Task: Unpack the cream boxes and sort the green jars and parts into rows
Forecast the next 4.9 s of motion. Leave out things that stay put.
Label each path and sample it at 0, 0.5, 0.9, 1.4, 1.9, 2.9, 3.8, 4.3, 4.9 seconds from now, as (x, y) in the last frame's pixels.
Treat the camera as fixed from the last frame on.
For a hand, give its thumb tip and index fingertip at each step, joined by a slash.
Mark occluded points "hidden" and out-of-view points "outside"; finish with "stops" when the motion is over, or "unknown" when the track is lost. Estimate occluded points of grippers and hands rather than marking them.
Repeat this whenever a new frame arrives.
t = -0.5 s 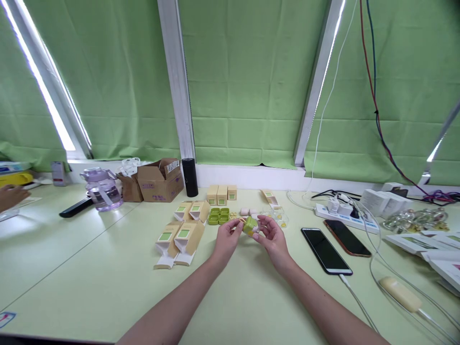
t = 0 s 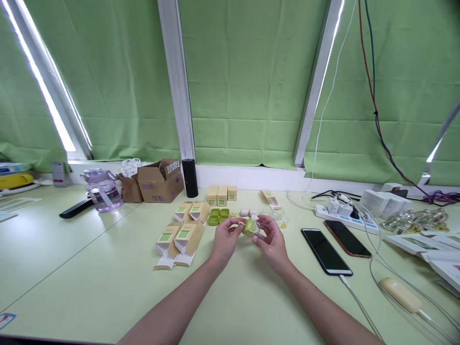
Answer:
green square jar shell: (249, 226) (250, 230) (249, 229) (245, 223) (235, 219) (236, 221) (236, 223) (240, 229) (250, 224)
clear plastic cap: (256, 228) (255, 235) (255, 235) (256, 232) (262, 223) (284, 228) (285, 230) stops
pale pink jar insert: hidden hidden hidden (252, 229) (242, 221) (242, 222) (243, 224) (246, 230) (256, 226)
small yellow loop pin: (243, 221) (244, 225) (242, 224) (238, 220) (227, 218) (229, 220) (230, 222) hidden hidden
left hand: (245, 225)/(243, 225) (243, 226)/(243, 229) (242, 225)/(243, 228) (240, 220)/(237, 222) (231, 216)/(229, 221) (233, 218)/(231, 223) (237, 220)/(233, 225) (241, 225)/(238, 231) (236, 217)/(236, 232)
right hand: (252, 237)/(259, 219) (251, 239)/(254, 221) (251, 238)/(255, 221) (252, 237)/(257, 218) (263, 229)/(264, 220) (300, 235)/(292, 234) (276, 223)/(271, 217) (257, 236)/(244, 226) (254, 229)/(254, 222)

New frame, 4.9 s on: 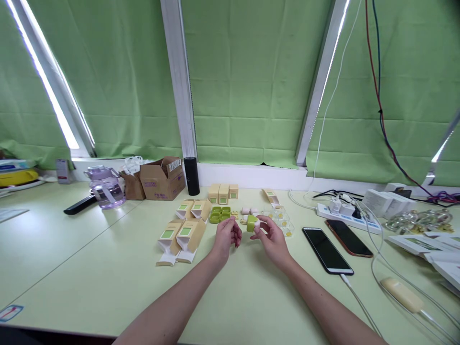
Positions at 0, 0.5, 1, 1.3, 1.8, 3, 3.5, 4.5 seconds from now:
left hand: (237, 215)/(237, 230) (236, 215)/(234, 226) (244, 219)/(240, 220) (248, 224)/(245, 219) (250, 226)/(248, 222) (249, 233)/(252, 226) (247, 231)/(253, 225) (256, 230)/(251, 221)
right hand: (255, 227)/(255, 220) (263, 221)/(259, 224) (259, 225)/(259, 221) (256, 228)/(257, 223) (252, 233)/(254, 222) (255, 237)/(248, 225) (255, 234)/(247, 224) (256, 228)/(253, 223)

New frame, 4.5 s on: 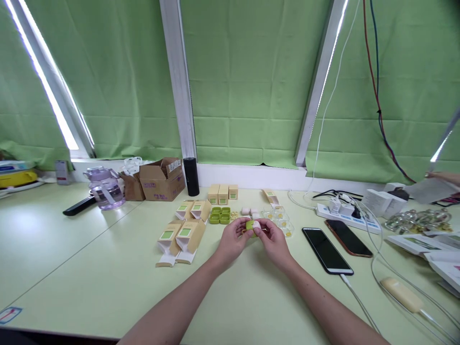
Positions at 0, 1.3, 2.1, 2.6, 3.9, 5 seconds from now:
green square jar shell: (249, 225) (237, 217) (237, 216) (237, 216) (237, 217) (249, 222)
pale pink jar insert: (256, 225) (269, 219) (260, 220) (255, 222) stops
left hand: (256, 231)/(251, 222) (237, 217)/(234, 210) (237, 217)/(233, 210) (237, 217)/(234, 210) (238, 218)/(234, 211) (253, 232)/(240, 217)
right hand: (256, 228)/(253, 223) (270, 220)/(268, 213) (265, 225)/(258, 218) (263, 227)/(255, 224) (263, 226)/(255, 223) (251, 230)/(255, 218)

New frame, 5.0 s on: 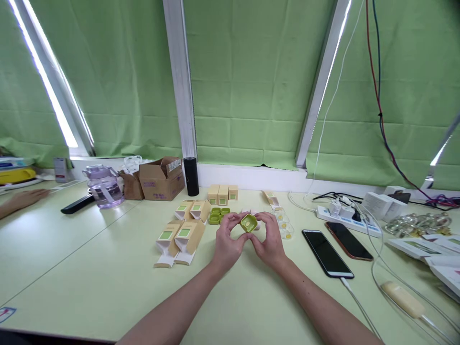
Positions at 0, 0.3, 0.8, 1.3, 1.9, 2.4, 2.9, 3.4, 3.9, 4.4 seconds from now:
left hand: (252, 233)/(240, 218) (252, 231)/(242, 219) (241, 218)/(241, 223) (241, 217)/(246, 225) (245, 224)/(240, 215) (245, 226)/(243, 216) (244, 225)/(246, 222) (243, 226)/(244, 226) (242, 227)/(244, 227) (244, 228)/(244, 220)

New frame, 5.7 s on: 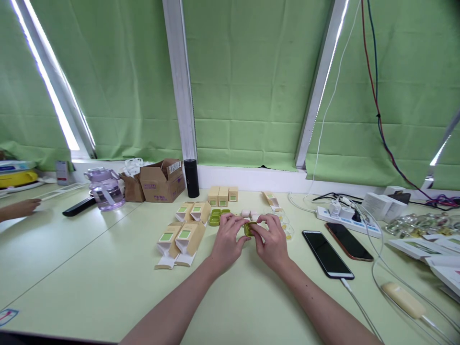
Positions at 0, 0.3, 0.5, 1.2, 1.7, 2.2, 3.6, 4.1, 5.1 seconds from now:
green square jar shell: (249, 229) (250, 230) (251, 230) (250, 229) (250, 228) (249, 227) (228, 211) (221, 207) (225, 210)
left hand: (247, 235)/(250, 222) (248, 236)/(251, 223) (248, 236)/(251, 223) (247, 235)/(251, 221) (247, 234)/(250, 220) (246, 233)/(249, 220) (231, 217)/(226, 206) (224, 211)/(216, 204) (222, 208)/(223, 215)
right hand: (256, 230)/(248, 227) (258, 230)/(250, 230) (257, 230)/(251, 231) (256, 229)/(251, 232) (256, 229)/(251, 233) (256, 229)/(251, 233) (251, 231)/(246, 234) (240, 226)/(237, 229) (239, 234)/(235, 235)

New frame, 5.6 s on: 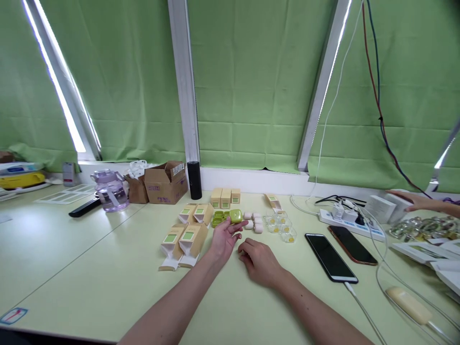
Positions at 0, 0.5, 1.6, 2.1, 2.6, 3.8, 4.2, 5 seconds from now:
green square jar shell: (236, 216) (229, 204) (228, 234) stops
left hand: (231, 216)/(235, 221) (231, 208)/(225, 213) (225, 237)/(226, 239) (224, 237)/(225, 239) (223, 237)/(225, 238) (223, 237)/(223, 238) (221, 236)/(222, 237) (205, 207)/(208, 202)
right hand: (246, 257)/(240, 256) (246, 256)/(238, 253) (250, 245)/(245, 234) (245, 242)/(246, 225) (244, 238)/(245, 223) (245, 238)/(245, 224) (246, 237)/(245, 228) (241, 251)/(244, 254)

